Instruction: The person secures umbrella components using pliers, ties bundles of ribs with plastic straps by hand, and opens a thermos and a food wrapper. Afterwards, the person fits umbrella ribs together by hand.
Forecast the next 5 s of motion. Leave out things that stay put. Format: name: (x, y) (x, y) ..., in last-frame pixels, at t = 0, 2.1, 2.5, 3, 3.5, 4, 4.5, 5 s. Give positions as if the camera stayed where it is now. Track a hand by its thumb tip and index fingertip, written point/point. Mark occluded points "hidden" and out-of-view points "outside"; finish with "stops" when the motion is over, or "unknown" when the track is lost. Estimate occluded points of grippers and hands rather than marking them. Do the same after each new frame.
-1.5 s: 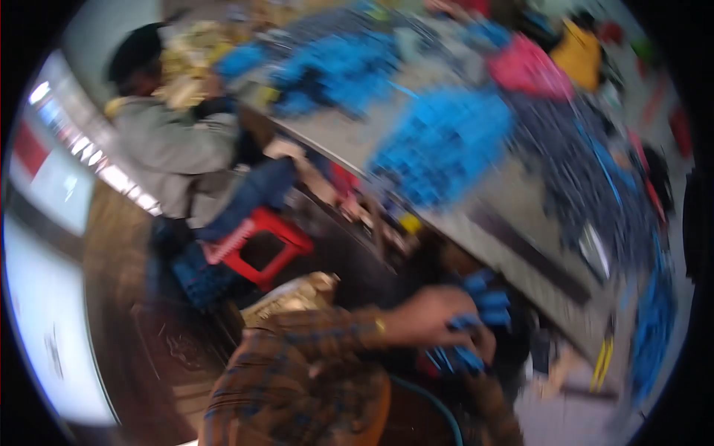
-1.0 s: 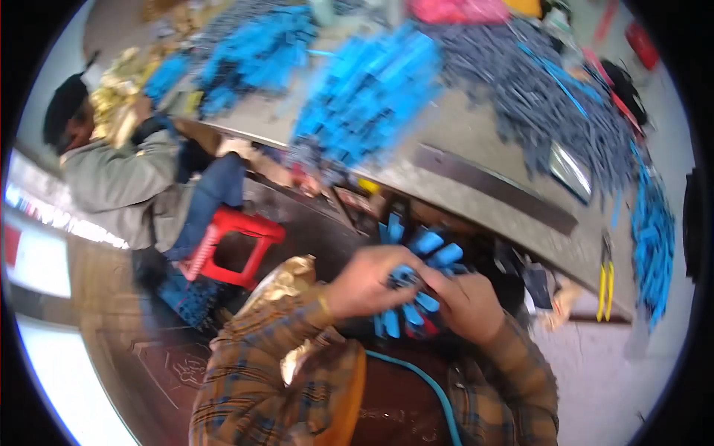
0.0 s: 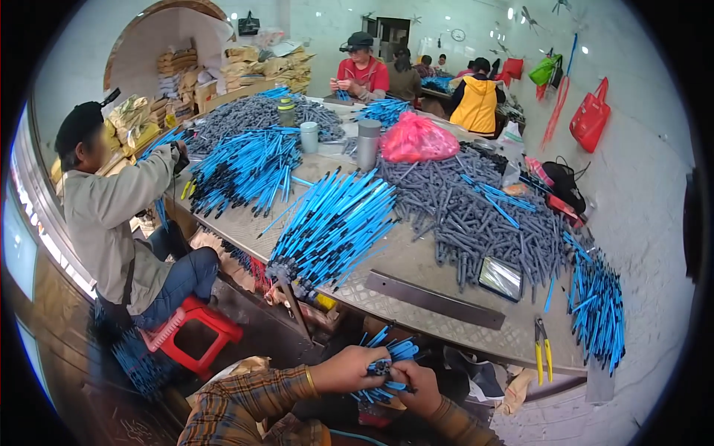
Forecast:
blue umbrella rib assembly with gray hub: (385, 366) (364, 383) (363, 379) (371, 381) stops
yellow-handled pliers: (542, 348) (407, 410) (405, 411) (407, 414) (401, 418) (401, 415) (410, 405) (407, 406)
left hand: (384, 380)/(385, 363) (376, 406)/(387, 380) (371, 407)/(387, 380) (375, 406)/(390, 383) stops
right hand: (387, 381)/(390, 368) (427, 434)/(401, 422) (430, 435)/(402, 418) (426, 440)/(403, 421) (424, 444)/(393, 433) (413, 429)/(399, 429) (428, 416)/(415, 427) (422, 419)/(412, 428)

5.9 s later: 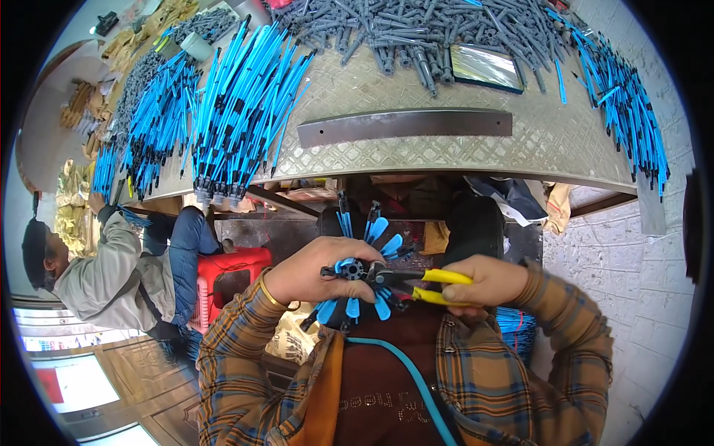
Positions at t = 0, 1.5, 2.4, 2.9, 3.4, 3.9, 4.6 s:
blue umbrella rib assembly with gray hub: (354, 271) (393, 222) (231, 117) hidden hidden hidden hidden
yellow-handled pliers: (419, 283) (587, 149) stops
left hand: (371, 306)/(384, 267) (162, 223)/(184, 145) (220, 98)/(220, 83) (218, 146)/(206, 112) unknown
right hand: (442, 295)/(435, 302) (418, 288)/(400, 273) (234, 96)/(251, 103) (544, 213)/(541, 194) unknown

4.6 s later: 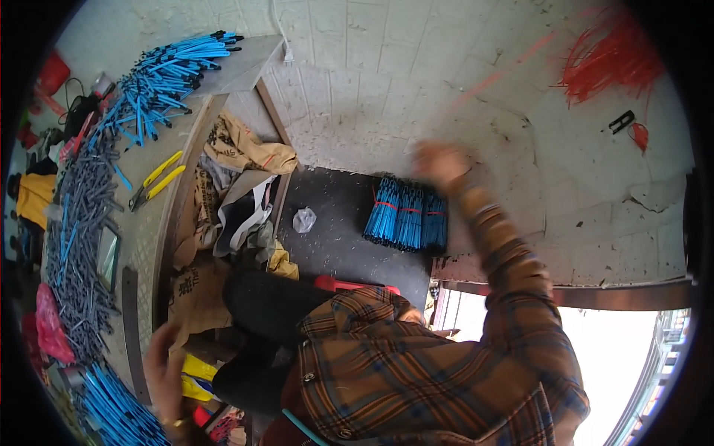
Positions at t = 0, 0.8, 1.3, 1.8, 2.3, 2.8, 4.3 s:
large bundle of blue umbrella ribs: (121, 410) (121, 410) (121, 410) (141, 411) (133, 411) hidden (175, 423)
red plastic strap: (496, 78) (129, 363) (92, 427) (129, 397) (131, 401) (107, 411) outside
left hand: (185, 360)/(169, 327) (63, 366)/(59, 361) unknown
right hand: (421, 157)/(414, 158) (257, 334)/(231, 322) (56, 367)/(62, 385) (122, 379)/(133, 379) (132, 392)/(132, 390) (76, 366)/(63, 365) (105, 409)/(120, 407)

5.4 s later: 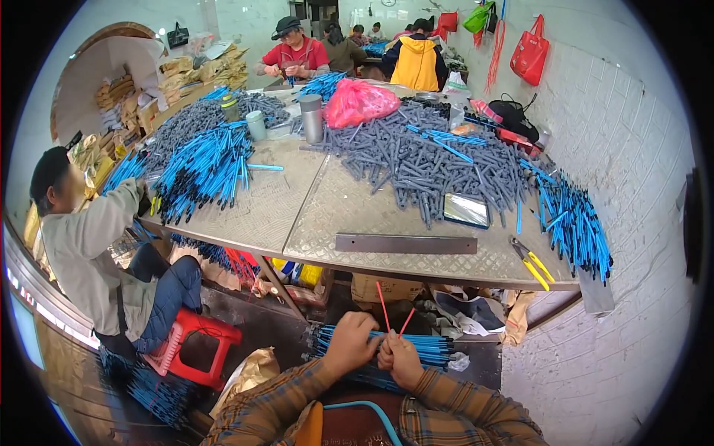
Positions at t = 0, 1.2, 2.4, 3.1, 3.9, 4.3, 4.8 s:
red plastic strap: (386, 329) (395, 351) (379, 355) (380, 352) (387, 322) (374, 358) (381, 356)
left hand: (381, 336)/(375, 327) (381, 376)/(386, 368) (371, 366)/(377, 370) (375, 365)/(380, 368) (376, 338)/(376, 349) (343, 367)/(347, 374) (355, 373)/(357, 383)
right hand: (390, 331)/(391, 351) (408, 346)/(409, 368) (444, 336)/(433, 349) (404, 351)/(398, 356) (396, 295)/(409, 291) (380, 323)/(390, 325) (384, 325)/(393, 327)

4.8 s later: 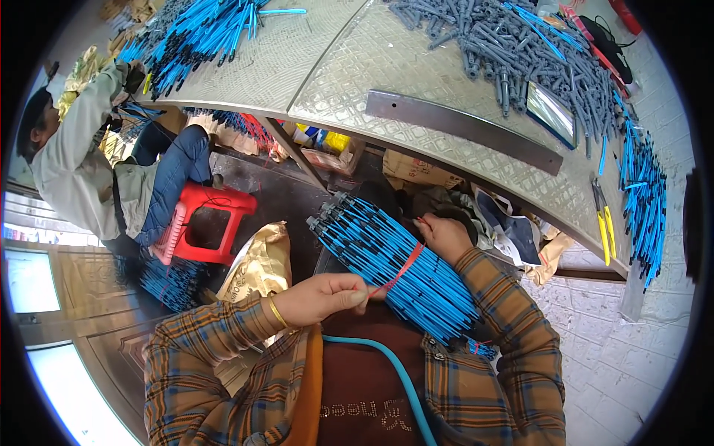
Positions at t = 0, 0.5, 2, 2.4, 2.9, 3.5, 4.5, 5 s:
large bundle of blue umbrella ribs: (397, 268) (395, 263) (388, 279) (391, 283) (365, 280) (364, 287) (385, 249) (387, 250)
red plastic strap: (404, 269) (404, 264) (399, 291) (417, 294) (382, 293) (377, 292) (379, 241) (381, 240)
left hand: (366, 295)/(366, 308) (385, 292)/(378, 298) (329, 294)/(329, 305) (350, 273)/(362, 268) (368, 237)/(361, 232) (372, 248)/(368, 245) (365, 282)/(370, 225) (379, 282)/(384, 215)
right hand: (417, 223)/(426, 227) (466, 275)/(478, 282) (390, 249)/(394, 254) (385, 248)/(387, 255) (376, 255)/(388, 260) (370, 250)/(375, 248) (376, 255)/(379, 257) (388, 245)/(383, 249)

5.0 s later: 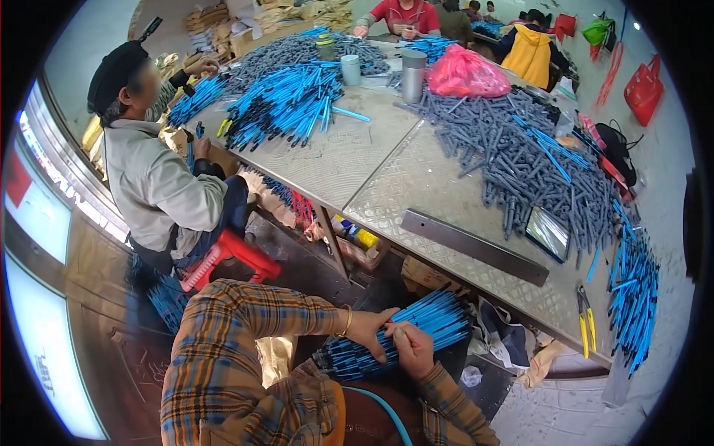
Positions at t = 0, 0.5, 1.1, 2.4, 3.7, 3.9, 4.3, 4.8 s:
large bundle of blue umbrella ribs: (393, 337) (406, 352) (420, 347) (410, 351) (412, 353) (413, 355) (415, 354) (420, 348)
red plastic strap: (389, 328) (399, 350) (403, 342) (406, 352) (407, 362) (408, 361) (406, 366) (407, 342)
left hand: (380, 361)/(396, 309) (385, 379)/(406, 326) (390, 376)/(402, 353) (405, 356)/(402, 357) (411, 351)/(408, 348) (413, 344)/(410, 340) (406, 368)/(400, 368) (402, 367)/(404, 364)
right hand: (395, 332)/(390, 335) (401, 354)/(398, 363) (398, 354)/(397, 358) (415, 371)/(419, 368) (403, 387)/(412, 389) (404, 389)/(412, 390) (401, 388)/(410, 392) (413, 372)/(418, 372)

